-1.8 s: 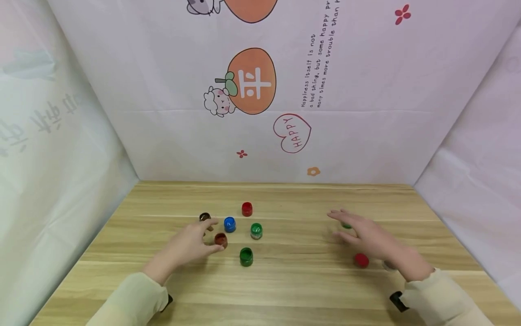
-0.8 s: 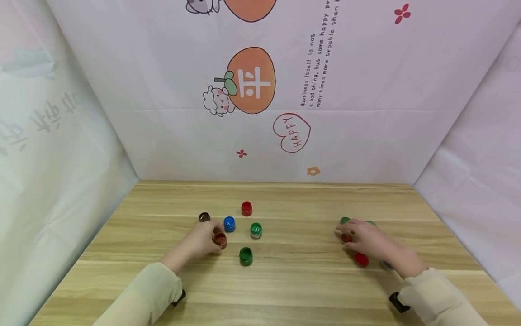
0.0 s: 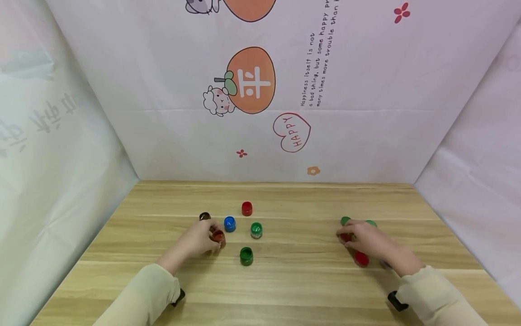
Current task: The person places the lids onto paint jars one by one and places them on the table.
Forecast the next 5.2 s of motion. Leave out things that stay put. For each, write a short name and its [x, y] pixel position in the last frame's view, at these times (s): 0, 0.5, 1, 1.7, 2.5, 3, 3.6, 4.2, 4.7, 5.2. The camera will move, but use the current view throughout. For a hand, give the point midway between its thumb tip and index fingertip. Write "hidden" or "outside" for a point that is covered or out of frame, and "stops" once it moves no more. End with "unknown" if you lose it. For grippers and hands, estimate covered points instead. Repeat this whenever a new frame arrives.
reddish-brown paint jar: [218, 239] [220, 236] [227, 233] [247, 232] [266, 238] stops
reddish-brown lid: [346, 237] [336, 233] [326, 231] [304, 227] [277, 232] [274, 234] stops
left hand: [226, 241] [227, 238] [234, 235] [255, 234] [271, 240] [274, 239] stops
right hand: [345, 241] [337, 235] [326, 233] [305, 230] [278, 235] [277, 238] [277, 236] [277, 240] stops

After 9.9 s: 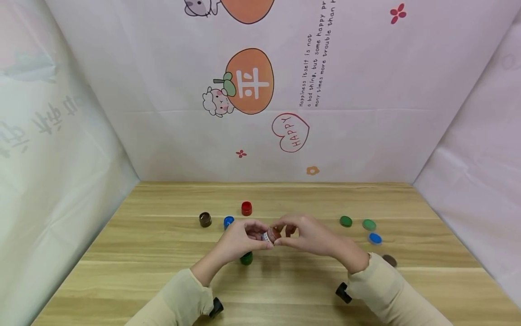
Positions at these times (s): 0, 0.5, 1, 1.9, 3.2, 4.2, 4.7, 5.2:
reddish-brown paint jar: [268, 238] [272, 240] [280, 236] [299, 226] [304, 224] stops
reddish-brown lid: [274, 235] [278, 234] [285, 231] [303, 220] stops
dark green paint jar: [247, 258] [247, 258] [247, 258] [247, 258] [246, 254] [245, 244] [247, 241] [251, 241]
left hand: [277, 238] [273, 235] [260, 237] [251, 252] [252, 258] [253, 247] [255, 243] [259, 243]
right hand: [278, 237] [281, 236] [290, 232] [307, 223] [309, 221] [317, 213] [335, 208] [347, 217]

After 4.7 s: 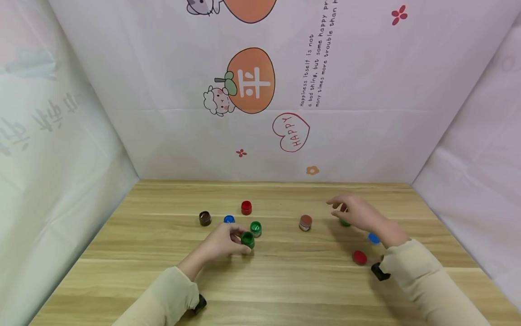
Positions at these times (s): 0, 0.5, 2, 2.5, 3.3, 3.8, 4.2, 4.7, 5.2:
dark green paint jar: [247, 240] [252, 240] [254, 243] [256, 241] [261, 242] [266, 243] [267, 243] stops
dark green lid: [345, 223] [345, 223] [338, 216] [332, 217] [320, 219] [306, 221] [295, 226] [284, 231] [276, 236]
left hand: [255, 242] [259, 243] [261, 244] [263, 243] [268, 244] [272, 246] stops
right hand: [334, 208] [346, 217] [340, 219] [333, 218] [322, 222] [308, 223] [297, 228] [285, 234] [280, 240]

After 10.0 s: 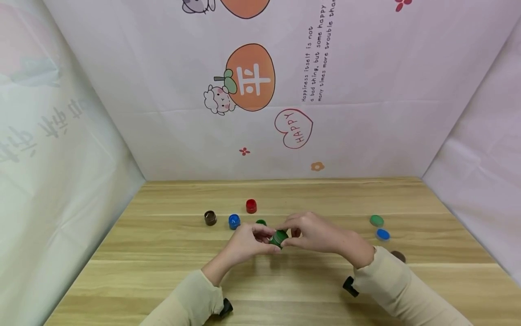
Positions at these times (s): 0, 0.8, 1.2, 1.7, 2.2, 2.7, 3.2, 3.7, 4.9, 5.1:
dark green paint jar: [277, 241] [276, 239] [275, 239] [276, 241] [277, 240] [276, 238] [275, 238] [275, 238] [289, 227] [301, 227]
dark green lid: [281, 237] [280, 235] [280, 235] [281, 236] [283, 235] [281, 234] [280, 233] [279, 235] [293, 222] [304, 221]
left hand: [283, 242] [282, 239] [282, 241] [283, 242] [285, 241] [283, 240] [283, 240] [282, 240] [258, 226] [258, 227]
right hand: [283, 239] [282, 237] [282, 238] [284, 239] [286, 239] [283, 238] [282, 238] [282, 238] [296, 223] [307, 224]

